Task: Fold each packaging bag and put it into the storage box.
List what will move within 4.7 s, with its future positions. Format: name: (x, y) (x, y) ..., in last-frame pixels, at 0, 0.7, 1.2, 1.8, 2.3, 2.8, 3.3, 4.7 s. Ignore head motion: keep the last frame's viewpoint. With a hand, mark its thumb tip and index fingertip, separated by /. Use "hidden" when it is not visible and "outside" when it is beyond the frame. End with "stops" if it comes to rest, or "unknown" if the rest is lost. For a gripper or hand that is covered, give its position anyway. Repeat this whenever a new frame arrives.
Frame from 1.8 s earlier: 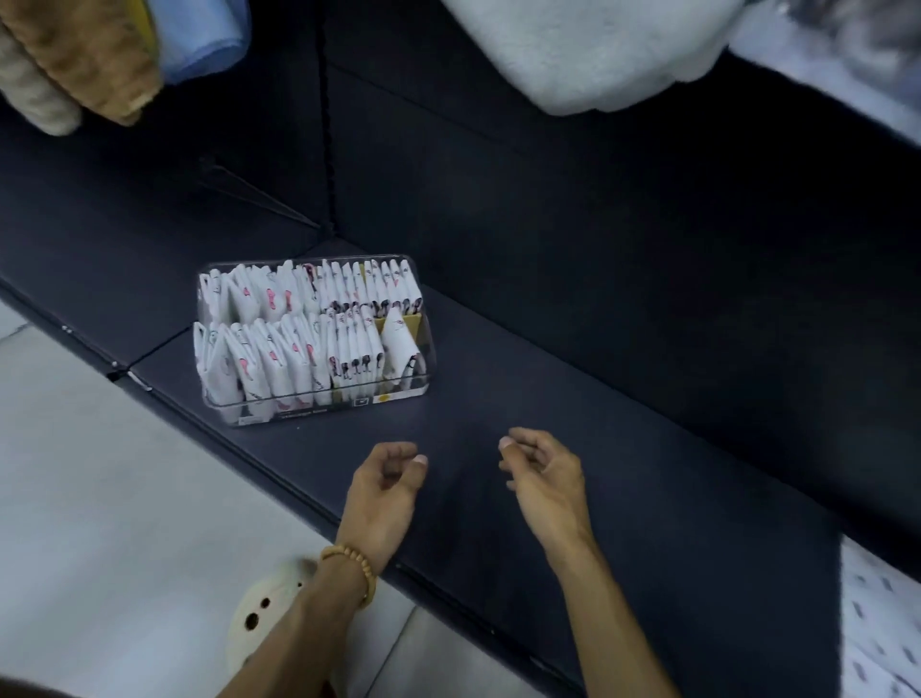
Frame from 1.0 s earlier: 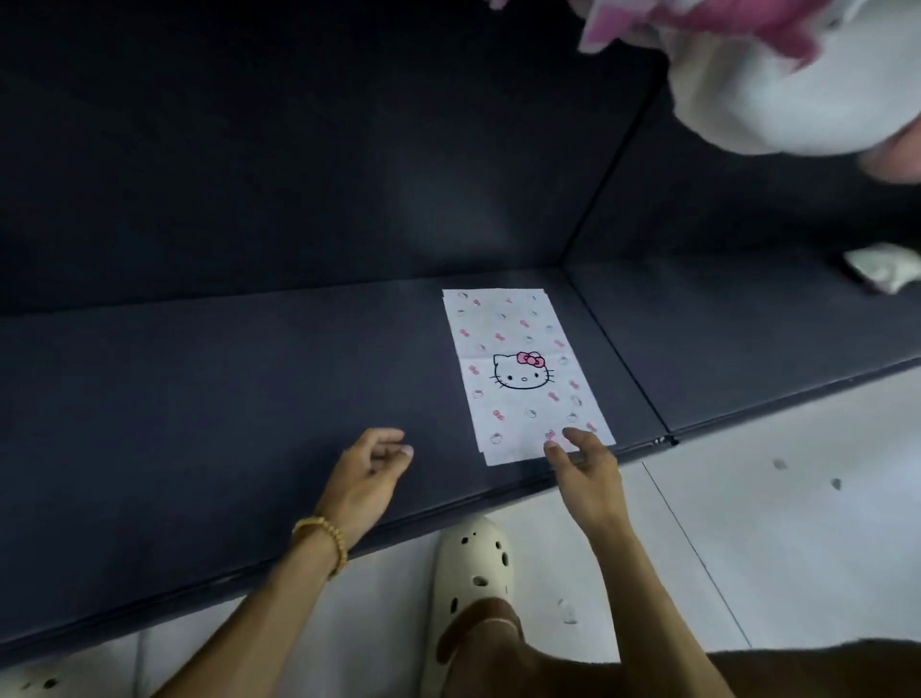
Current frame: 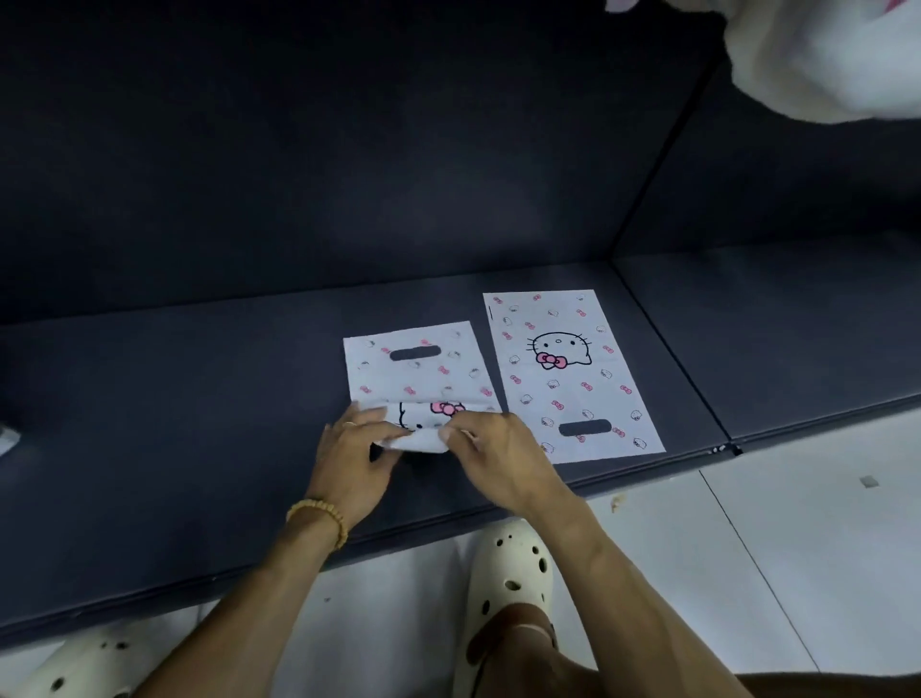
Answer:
white Hello Kitty packaging bag: (420, 389) (363, 445) (350, 443) (349, 442) (350, 435) (352, 442) stops
left hand: (395, 450)/(409, 433) (303, 477)/(288, 468) (279, 459)/(266, 441) (310, 485)/(314, 456) (319, 505)/(311, 459) (321, 507)/(318, 467) (328, 493)/(321, 448) (310, 456)/(303, 412)
right hand: (444, 426)/(456, 448) (434, 433)/(441, 450) (408, 411)/(426, 441) (406, 408)/(420, 414) (331, 481)/(328, 450) (423, 449)/(435, 424) (417, 432)/(418, 437) (404, 424)/(407, 397)

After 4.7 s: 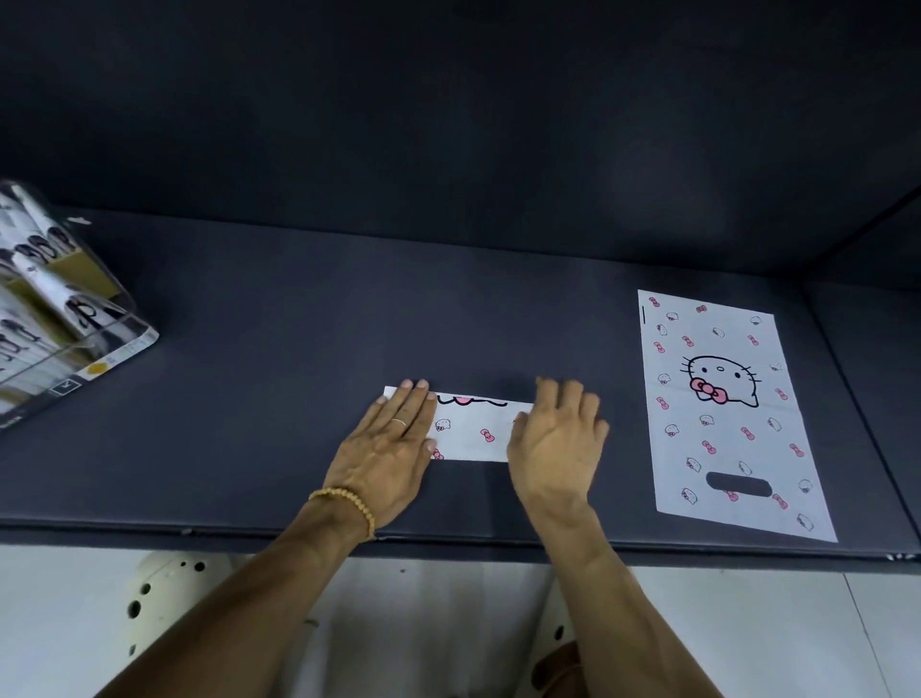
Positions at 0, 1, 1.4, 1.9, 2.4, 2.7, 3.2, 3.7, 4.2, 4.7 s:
white Hello Kitty packaging bag: (472, 427) (448, 469) (445, 474) (443, 467) (465, 470) (461, 468) (482, 467) (461, 468) (316, 383) (112, 247)
left hand: (430, 432)/(430, 381) (418, 582)/(406, 495) (445, 519)/(422, 519) (429, 492)/(409, 496) (453, 476)/(462, 443) (453, 468)/(465, 422) (455, 471)/(460, 419) (455, 459)/(436, 423) (286, 390)/(296, 395) (1, 410)/(3, 406)
right hand: (533, 423)/(542, 394) (487, 505)/(472, 465) (471, 502)/(467, 508) (479, 458)/(479, 465) (481, 434)/(502, 432) (480, 468)/(481, 435) (525, 476)/(527, 436) (483, 462)/(493, 472) (327, 386)/(322, 392) (137, 252)/(131, 259)

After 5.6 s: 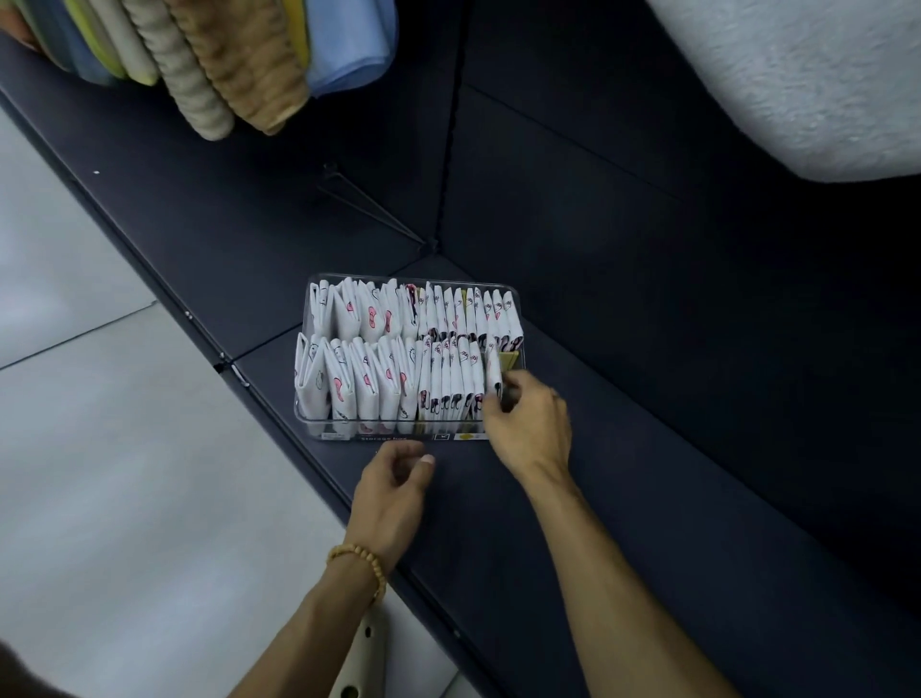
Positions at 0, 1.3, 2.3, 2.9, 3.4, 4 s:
left hand: (429, 453)/(429, 447) outside outside outside outside outside
right hand: (492, 389)/(496, 384) outside outside outside outside outside

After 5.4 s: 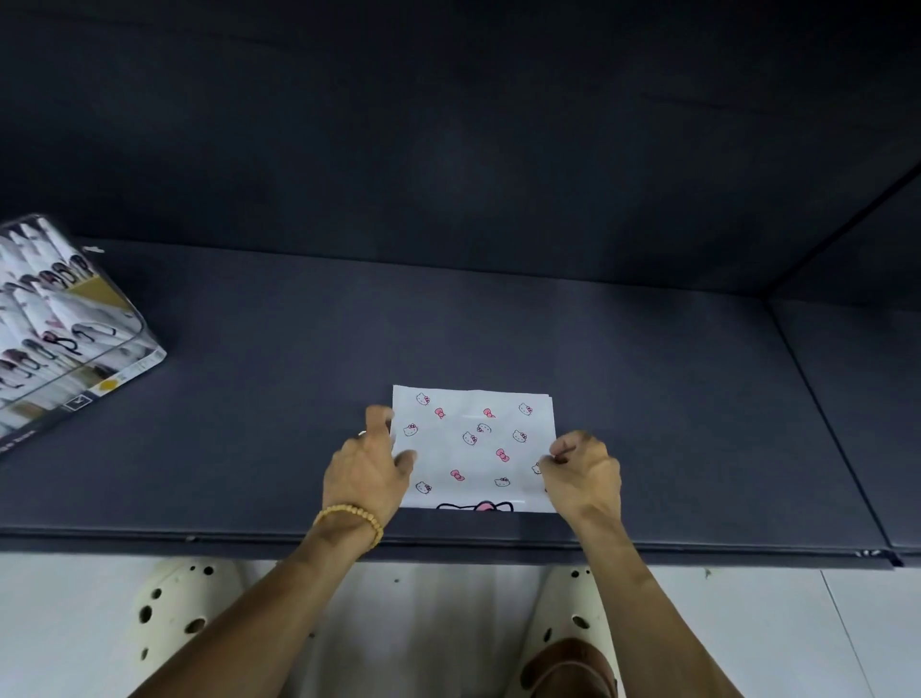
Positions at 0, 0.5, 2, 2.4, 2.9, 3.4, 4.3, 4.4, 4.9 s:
white Hello Kitty packaging bag: (473, 449) (474, 451) (476, 431) (462, 431) (463, 432) (464, 432) (439, 463) (439, 468) (434, 461)
left hand: (405, 448)/(388, 420) (442, 485)/(443, 437) (424, 428)/(429, 431) (398, 414)/(390, 407) (421, 443)/(427, 401) (420, 442)/(425, 397) (412, 511)/(412, 513) (423, 495)/(412, 524) (423, 475)/(403, 485)
right hand: (550, 460)/(549, 452) (496, 484)/(505, 458) (539, 439)/(542, 441) (528, 409)/(543, 426) (535, 416)/(546, 402) (515, 450)/(518, 410) (457, 530)/(445, 486) (458, 499)/(460, 511) (470, 455)/(472, 475)

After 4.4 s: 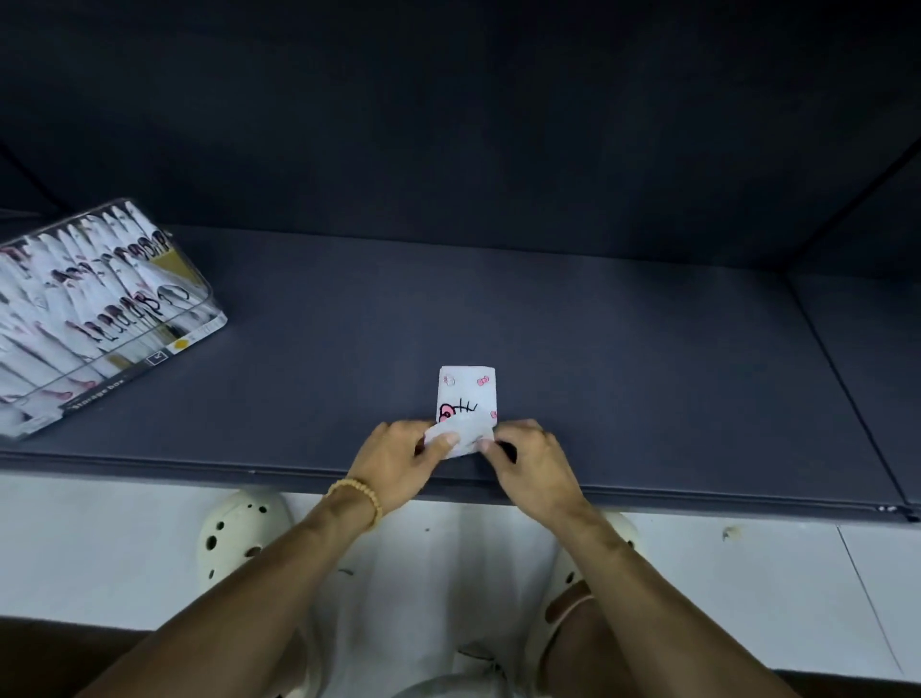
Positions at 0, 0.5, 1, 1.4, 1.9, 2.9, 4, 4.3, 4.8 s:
white Hello Kitty packaging bag: (465, 413) (460, 412) (473, 413) (468, 417) (492, 415) (401, 349) (160, 265) (137, 252) (145, 256)
left hand: (451, 435)/(441, 459) (450, 424)/(432, 431) (454, 423)/(455, 410) (462, 411)/(473, 373) (467, 415)/(468, 378) (379, 362)/(379, 361) (110, 369)/(114, 367) (105, 361)/(105, 358) (117, 363)/(116, 361)
right hand: (482, 442)/(484, 454) (493, 408)/(494, 425) (487, 384)/(507, 392) (482, 428)/(481, 394) (540, 437)/(541, 405) (413, 344)/(408, 348) (191, 277)/(197, 291) (157, 270)/(167, 288) (163, 262)/(171, 276)

